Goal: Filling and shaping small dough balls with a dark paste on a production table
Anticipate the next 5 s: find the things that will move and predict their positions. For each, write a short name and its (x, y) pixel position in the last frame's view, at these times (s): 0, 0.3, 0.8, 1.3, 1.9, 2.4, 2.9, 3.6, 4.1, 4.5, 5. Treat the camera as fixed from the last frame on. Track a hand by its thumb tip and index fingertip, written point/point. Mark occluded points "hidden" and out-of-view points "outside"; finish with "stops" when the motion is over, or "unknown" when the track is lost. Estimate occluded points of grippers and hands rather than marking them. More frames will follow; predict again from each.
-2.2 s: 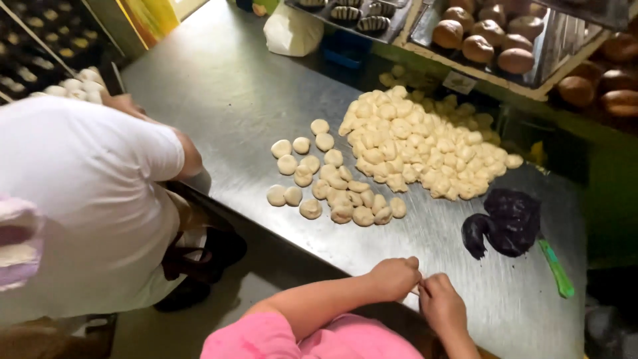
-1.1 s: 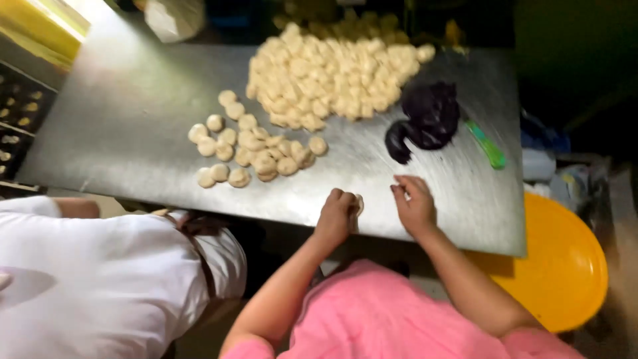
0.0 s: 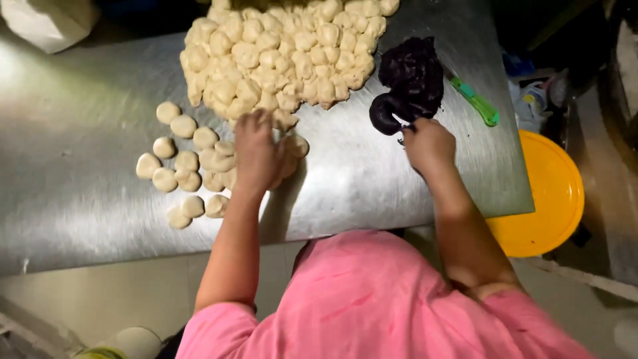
small pale dough ball: hidden hidden (333, 163) (319, 199) (321, 215) (336, 218) (370, 209) (370, 189) (370, 192) (366, 188) (316, 198)
small bit of dark paste: hidden (450, 155) (416, 129) (419, 159) (316, 229) (329, 228) (373, 220) hidden hidden hidden hidden
left hand: (286, 137)/(271, 111) (333, 97)/(329, 86) (339, 168)/(342, 165) (323, 212)/(321, 204) (303, 235)/(301, 223) (320, 235)/(315, 230) (373, 239)/(371, 216) (367, 201)/(363, 205) (363, 196)/(363, 197) (364, 206)/(360, 193) (321, 203)/(314, 199)
right hand: (404, 130)/(414, 128) (453, 154)/(456, 150) (413, 136)/(417, 119) (415, 168)/(409, 146) (319, 229)/(315, 214) (337, 223)/(330, 212) (379, 231)/(371, 208) (372, 198)/(375, 198) (372, 198)/(372, 192) (377, 209)/(370, 192) (386, 131)/(392, 111)

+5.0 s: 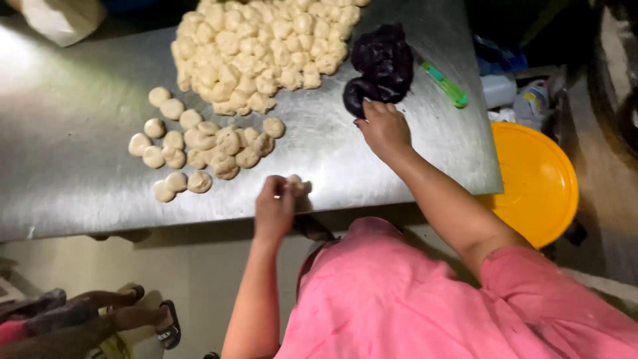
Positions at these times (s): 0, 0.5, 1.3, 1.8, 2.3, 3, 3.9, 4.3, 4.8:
dark purple paste roll: (355, 96) (355, 96) (355, 96) (355, 96) (355, 96) (355, 96) (355, 96) (355, 96) (383, 87)
small pale dough ball: (294, 185) (241, 178) stops
small pale dough ball: hidden hidden (335, 160) (357, 177) (349, 178) (342, 175) (187, 180) (101, 183) (101, 183)
small bit of dark paste: hidden (392, 120) (384, 163) hidden hidden hidden hidden hidden hidden
left hand: (291, 186)/(286, 182) (224, 96)/(213, 77) (346, 176)/(345, 174) (351, 190)/(352, 185) (338, 188)/(336, 188) (324, 176)/(323, 172) (178, 166)/(180, 156) (321, 139)/(306, 98) (384, 84)/(374, 60)
right hand: (360, 121)/(365, 102) (385, 122)/(394, 116) (382, 171)/(378, 152) (368, 195)/(351, 178) (343, 184)/(347, 185) (341, 186)/(344, 178) (374, 115)/(385, 90) (397, 147)/(415, 123) (390, 92)/(398, 67)

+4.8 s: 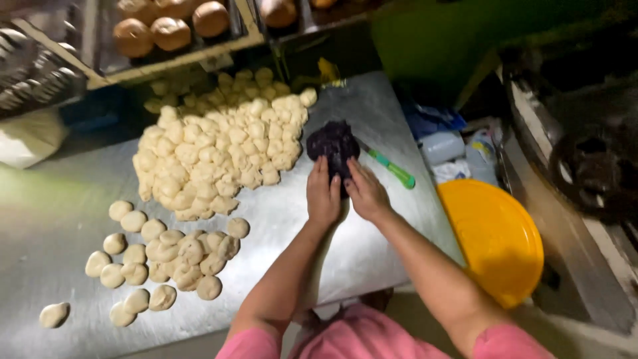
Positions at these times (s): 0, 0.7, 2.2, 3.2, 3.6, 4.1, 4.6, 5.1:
dark purple paste roll: (339, 177) (348, 271) (317, 224) (332, 191) (354, 239) (330, 230) (347, 245) (340, 239)
left hand: (338, 178)/(325, 158) (345, 294)/(340, 283) (283, 290)/(276, 291) (338, 170)/(298, 153) (349, 260)/(348, 245) (334, 230)/(318, 205) (339, 245)/(334, 228) (358, 257)/(334, 217)
right hand: (346, 182)/(349, 159) (344, 264)/(332, 244) (303, 217)/(321, 186) (408, 263)/(405, 242) (374, 266)/(386, 231) (348, 229)/(348, 206) (359, 261)/(369, 229) (356, 232)/(352, 216)

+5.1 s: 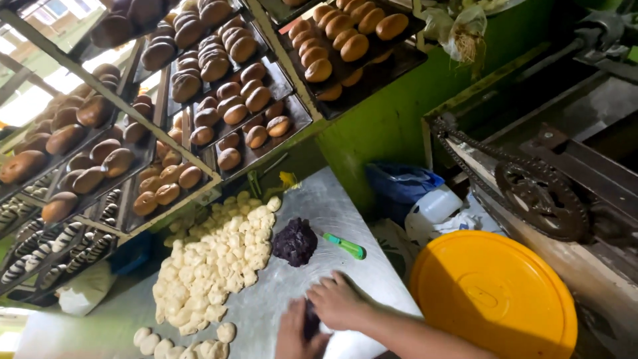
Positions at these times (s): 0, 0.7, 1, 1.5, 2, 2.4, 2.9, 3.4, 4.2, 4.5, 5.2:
dark purple paste roll: (312, 319) (313, 302) (332, 334) (328, 330) (305, 311) (317, 336) (312, 323) (319, 305) (291, 295) (274, 284) (289, 272)
left hand: (329, 334)/(302, 298) (330, 319)/(305, 282) (330, 351)/(319, 326) outside/(316, 327) (276, 313)/(249, 301) outside/(289, 341) outside/(273, 324) (295, 309)/(271, 286) (249, 312)/(242, 317) (193, 310)/(165, 298) (133, 296)/(133, 294)
right hand: (310, 307)/(307, 293) (300, 288)/(298, 261) (334, 351)/(329, 321) (326, 340)/(319, 316) (282, 319)/(279, 286) outside/(312, 322) (317, 331)/(317, 295) (330, 288)/(331, 254) (323, 296)/(321, 281) (316, 313)/(314, 290) (337, 306)/(331, 287)

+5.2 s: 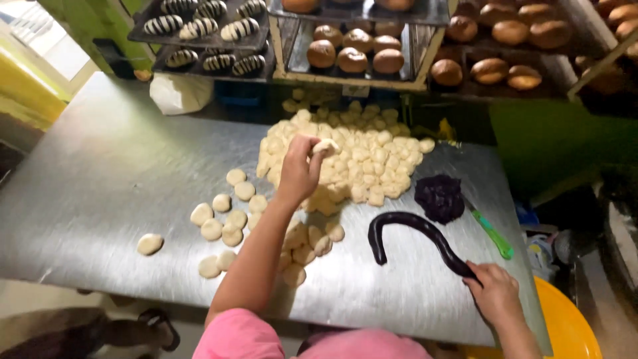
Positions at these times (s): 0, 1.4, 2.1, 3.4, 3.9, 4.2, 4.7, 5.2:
small pale dough ball: (324, 148) (364, 303) (374, 318) (397, 306) (396, 312) (398, 312) (401, 312) (190, 252)
left hand: (324, 155)/(323, 154) (369, 306)/(371, 298) (370, 310)/(369, 305) (398, 310)/(392, 308) (387, 306)/(385, 301) (361, 298)/(359, 292) (404, 311)/(398, 305) (211, 257)/(205, 253)
right hand: (466, 286)/(468, 267) (440, 275)/(450, 261) (485, 263)/(483, 259) (406, 306)/(405, 299) (393, 298)/(393, 291) (362, 273)/(371, 253) (437, 306)/(459, 286) (429, 298)/(442, 286)

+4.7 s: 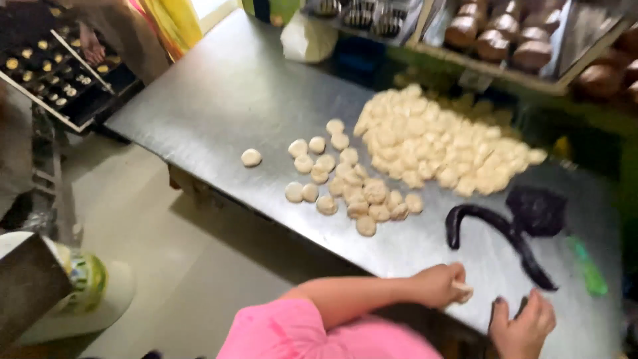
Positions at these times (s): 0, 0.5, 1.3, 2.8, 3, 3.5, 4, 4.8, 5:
small pale dough ball: (462, 290) (283, 171) stops
small pale dough ball: hidden hidden (426, 161) (451, 289) (455, 294) (467, 280) (477, 289) hidden hidden
small bit of dark paste: hidden hidden hidden hidden hidden hidden hidden (578, 320) (563, 328)
left hand: (464, 291)/(458, 286) (300, 180)/(295, 175) (421, 172)/(424, 173) (450, 291)/(456, 280) (456, 300)/(462, 288) (468, 286)/(469, 284) (476, 291)/(466, 283) (390, 158)/(392, 145) (394, 150)/(392, 152)
right hand: (500, 300)/(533, 290) (495, 291)/(512, 285) (534, 299)/(560, 291) (449, 299)/(460, 278) (462, 295)/(463, 292) (468, 289)/(468, 282) (541, 282)/(558, 268) (571, 316)/(579, 313) (560, 328)/(567, 323)

